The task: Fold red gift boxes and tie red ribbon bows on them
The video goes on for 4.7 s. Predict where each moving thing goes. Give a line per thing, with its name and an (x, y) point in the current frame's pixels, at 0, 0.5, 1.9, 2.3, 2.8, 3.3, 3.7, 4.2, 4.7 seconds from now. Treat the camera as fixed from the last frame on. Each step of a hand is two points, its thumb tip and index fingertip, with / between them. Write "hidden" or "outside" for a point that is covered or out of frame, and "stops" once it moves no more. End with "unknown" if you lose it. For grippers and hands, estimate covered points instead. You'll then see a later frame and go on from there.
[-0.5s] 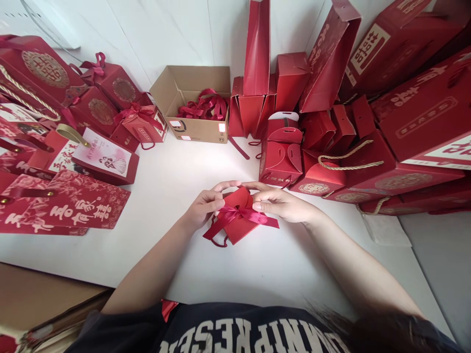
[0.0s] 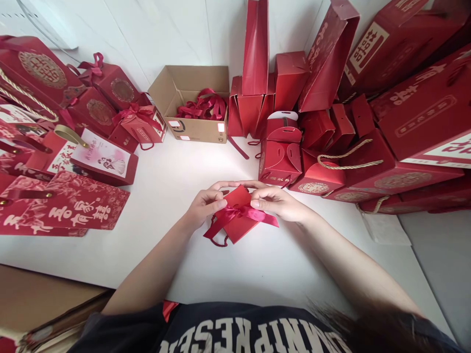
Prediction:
small red gift box: (239, 215) (239, 216) (239, 218) (239, 216) (239, 210) (238, 219) (236, 218) (241, 225) (233, 205)
red satin ribbon: (240, 211) (242, 213) (239, 215) (239, 212) (239, 209) (238, 218) (237, 214) (241, 220) (234, 203)
left hand: (229, 201)/(215, 213) (242, 211)/(238, 212) (225, 210)/(217, 218) (224, 210)/(215, 216) (221, 208)/(212, 218) (222, 220)/(209, 228) (225, 207)/(214, 215) (240, 222)/(211, 219) (222, 194)/(207, 208)
right hand: (251, 204)/(256, 214) (248, 202)/(260, 214) (252, 207)/(263, 216) (253, 204)/(265, 214) (257, 201)/(268, 211) (254, 206)/(266, 218) (250, 203)/(261, 215) (244, 198)/(255, 210) (230, 254)/(226, 248)

